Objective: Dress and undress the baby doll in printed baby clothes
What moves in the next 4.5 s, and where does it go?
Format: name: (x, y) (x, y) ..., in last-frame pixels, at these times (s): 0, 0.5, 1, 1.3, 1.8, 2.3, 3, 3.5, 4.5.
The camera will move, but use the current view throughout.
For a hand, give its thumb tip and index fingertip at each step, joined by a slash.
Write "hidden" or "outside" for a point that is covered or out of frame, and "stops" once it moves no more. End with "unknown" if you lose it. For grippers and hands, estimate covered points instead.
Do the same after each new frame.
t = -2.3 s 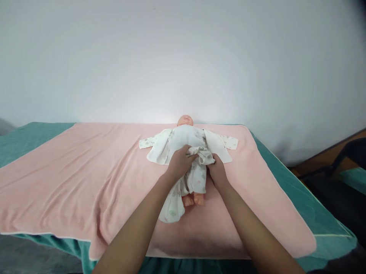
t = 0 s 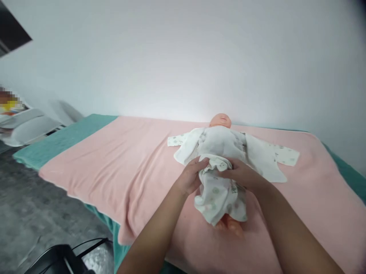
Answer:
white printed baby pants: (220, 190) (226, 218) (223, 219) (222, 216) (215, 208) (211, 195) (213, 191) (216, 189) (220, 176)
baby doll: (221, 146) (221, 154) (220, 151) (222, 149) (221, 146) stops
left hand: (208, 161)/(216, 161) (207, 215)/(213, 194) (207, 230)/(201, 221) (208, 222)/(202, 214) (193, 184)/(193, 184) (197, 165)/(199, 160) (195, 186)/(194, 188) (199, 204)/(197, 196) (218, 153)/(212, 153)
right hand: (215, 175)/(210, 168) (215, 189)/(217, 190) (220, 190)/(219, 191) (219, 188)/(218, 190) (221, 187)/(219, 189) (212, 191)/(212, 187) (215, 177)/(209, 173) (221, 168)/(218, 170) (230, 143)/(231, 149)

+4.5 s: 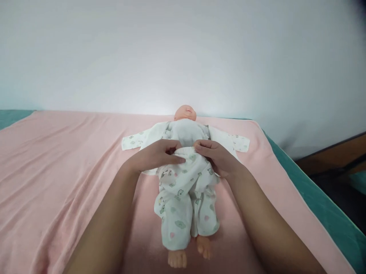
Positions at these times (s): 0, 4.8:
left hand: (183, 162)/(175, 162) (157, 160)/(163, 153)
right hand: (195, 148)/(198, 153) (211, 154)/(205, 152)

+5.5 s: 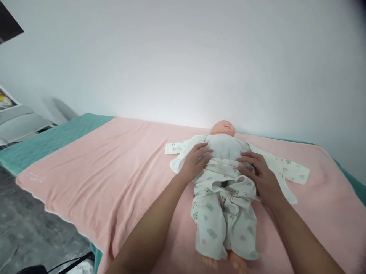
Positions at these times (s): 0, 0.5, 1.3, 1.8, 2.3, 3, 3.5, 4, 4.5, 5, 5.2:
white printed baby pants: (225, 204) (225, 206) (226, 194) (214, 179) (227, 195) (225, 193) stops
left hand: (210, 157)/(213, 153) (221, 170)/(218, 163) (210, 149)/(209, 149) (205, 160)/(206, 159) (199, 150)/(200, 151) (209, 151)/(211, 148) (215, 153)/(214, 149) (215, 148)/(215, 146) (205, 148)/(205, 145) (211, 140)/(213, 139) (218, 142)/(219, 141)
right hand: (239, 167)/(238, 162) (236, 160)/(240, 164) unknown

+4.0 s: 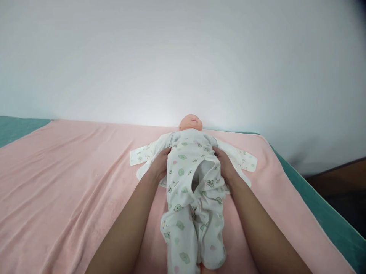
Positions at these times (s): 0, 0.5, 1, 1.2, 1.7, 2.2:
white printed baby pants: (194, 199) (195, 198) (195, 198) (194, 201) (197, 191) (200, 190)
left hand: (183, 154)/(183, 151) (173, 153)/(173, 150) (178, 145)/(179, 144) (184, 148)/(185, 146) (184, 135)/(180, 138) (183, 136)/(180, 137)
right hand: (206, 155)/(204, 154) (213, 156)/(209, 153) (204, 148)/(203, 145) (202, 150)/(204, 150) (197, 136)/(201, 138) (199, 137)/(201, 141)

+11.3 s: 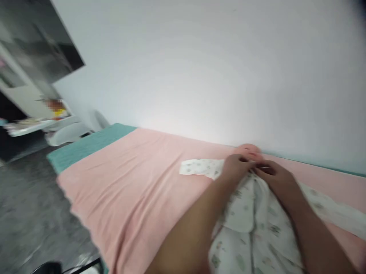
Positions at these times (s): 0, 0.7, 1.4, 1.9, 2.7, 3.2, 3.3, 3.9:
left hand: (264, 164)/(262, 167) (250, 163)/(252, 162) (249, 163)/(254, 162) (252, 173)/(256, 169) (256, 174)/(257, 176) (253, 172)/(255, 168) (256, 175)/(255, 166) (259, 176)/(258, 171)
right hand: (251, 165)/(252, 163) (256, 164)/(255, 164) (261, 165)/(256, 166) (260, 185)/(262, 183) (263, 178)/(259, 174) (256, 181)/(252, 173) (256, 183)/(250, 173) (257, 185)/(257, 171)

